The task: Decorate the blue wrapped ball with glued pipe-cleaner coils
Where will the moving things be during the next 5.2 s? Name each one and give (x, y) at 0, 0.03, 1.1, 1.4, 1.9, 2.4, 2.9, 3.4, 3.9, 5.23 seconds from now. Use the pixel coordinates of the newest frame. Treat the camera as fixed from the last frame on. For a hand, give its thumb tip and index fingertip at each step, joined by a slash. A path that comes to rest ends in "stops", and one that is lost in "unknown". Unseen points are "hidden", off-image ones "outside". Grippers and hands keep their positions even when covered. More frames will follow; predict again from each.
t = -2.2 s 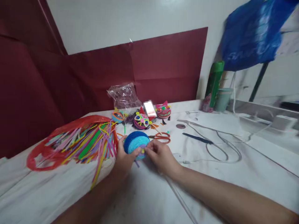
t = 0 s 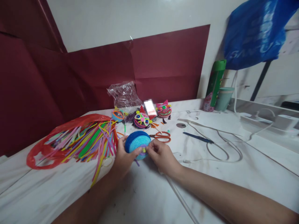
blue wrapped ball: (138, 144) (138, 144) (137, 144) (138, 144) (137, 142) (138, 143) (137, 144) (138, 144) (139, 144) (131, 143)
purple pipe cleaner: (143, 149) (144, 149) (143, 148) (143, 149) (142, 148) (143, 148) (142, 149) (143, 149) (144, 148) (134, 142)
left hand: (140, 146)/(129, 137) (140, 146)/(129, 137) (139, 146)/(128, 136) (139, 146)/(129, 138) (138, 146)/(126, 135) (141, 147)/(129, 136) (139, 146)/(128, 135) (139, 146)/(128, 136) (141, 147)/(129, 136) (130, 140)/(125, 136)
right hand: (147, 148)/(150, 153) (147, 148)/(150, 153) (147, 148)/(148, 151) (148, 149)/(149, 152) (147, 149)/(148, 152) (147, 148)/(150, 152) (148, 148)/(149, 151) (147, 147)/(150, 152) (148, 149)/(150, 152) (165, 159)/(161, 152)

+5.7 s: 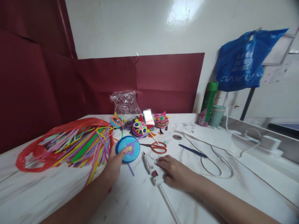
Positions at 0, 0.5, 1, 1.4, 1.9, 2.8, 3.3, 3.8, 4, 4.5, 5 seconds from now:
white hot glue gun: (152, 168) (154, 165) (157, 157) (157, 161) (156, 162) (157, 162) (155, 163) (154, 167) (155, 165) stops
right hand: (169, 177)/(155, 169) (165, 173)/(157, 166) (163, 167)/(161, 168) (161, 171)/(164, 174) (161, 171)/(164, 175) (160, 171)/(165, 176) (160, 172)/(164, 176) (159, 174)/(160, 178) (160, 173)/(160, 177) stops

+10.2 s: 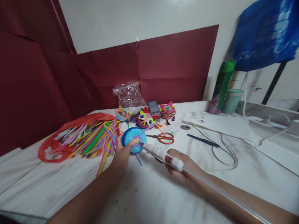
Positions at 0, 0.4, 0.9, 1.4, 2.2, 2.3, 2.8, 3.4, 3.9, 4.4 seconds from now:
blue wrapped ball: (134, 139) (132, 138) (135, 140) (133, 138) (137, 141) stops
white hot glue gun: (163, 155) (163, 156) (160, 169) stops
purple pipe cleaner: (138, 141) (134, 138) (139, 142) (138, 142) (142, 146) (141, 145) (142, 145) stops
left hand: (134, 139)/(126, 132) (130, 137)/(126, 133) (135, 140)/(127, 132) (134, 141)/(125, 132) (139, 143)/(129, 133) (138, 143)/(129, 133) (139, 143)/(129, 132) (142, 144)/(132, 134) (139, 143)/(128, 132) (141, 144)/(129, 134)
right hand: (167, 162)/(170, 168) (171, 161)/(168, 159) (165, 147)/(158, 144) (145, 144)/(145, 145) (147, 146)/(148, 148) stops

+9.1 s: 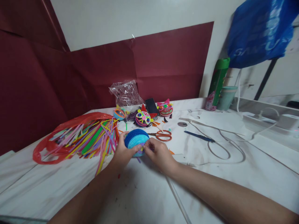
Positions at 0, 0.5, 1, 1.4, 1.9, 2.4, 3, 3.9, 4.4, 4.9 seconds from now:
purple pipe cleaner: (142, 147) (141, 145) (143, 146) (141, 144) (142, 145) (141, 144) (141, 143) (142, 145) (141, 144) (138, 141)
left hand: (140, 144)/(129, 132) (138, 142)/(126, 132) (141, 144)/(131, 134) (138, 142)/(128, 132) (140, 143)/(128, 133) (139, 142)/(128, 133) (138, 142)/(126, 132) (140, 144)/(129, 132) (138, 142)/(127, 132) (133, 138)/(124, 133)
right hand: (146, 147)/(146, 149) (145, 144)/(147, 148) (147, 145)/(147, 147) (147, 143)/(146, 145) (147, 144)/(149, 148) (147, 143)/(146, 145) (146, 144)/(148, 148) (146, 146)/(148, 148) (146, 144)/(149, 147) (148, 137)/(148, 142)

